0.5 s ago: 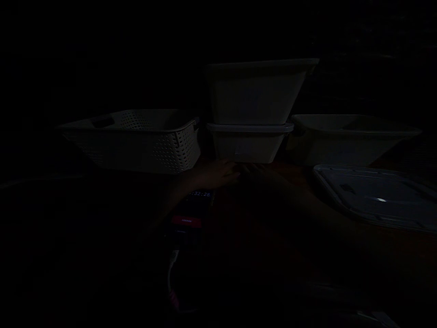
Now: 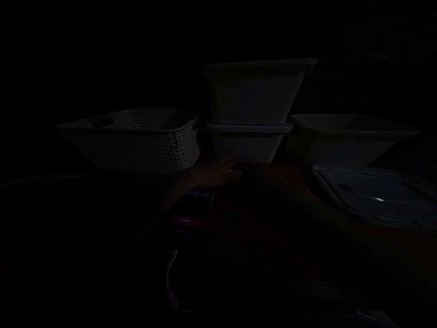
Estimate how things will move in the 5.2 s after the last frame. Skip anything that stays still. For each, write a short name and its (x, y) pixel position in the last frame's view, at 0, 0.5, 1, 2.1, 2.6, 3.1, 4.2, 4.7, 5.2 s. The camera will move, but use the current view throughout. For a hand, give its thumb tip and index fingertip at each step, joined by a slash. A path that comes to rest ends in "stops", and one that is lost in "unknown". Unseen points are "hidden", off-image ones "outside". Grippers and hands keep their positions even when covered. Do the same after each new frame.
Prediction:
small flat dark item with a yellow-green strip: hidden (240, 169) (244, 164) (235, 162) (240, 160) (233, 158) (240, 161) (239, 159) (241, 155)
left hand: (240, 175)/(244, 169) (241, 168)/(241, 169) (238, 163)/(238, 160) (233, 172)/(237, 160) (230, 159)/(232, 163) (219, 146)/(226, 156) (213, 194)/(213, 170) unknown

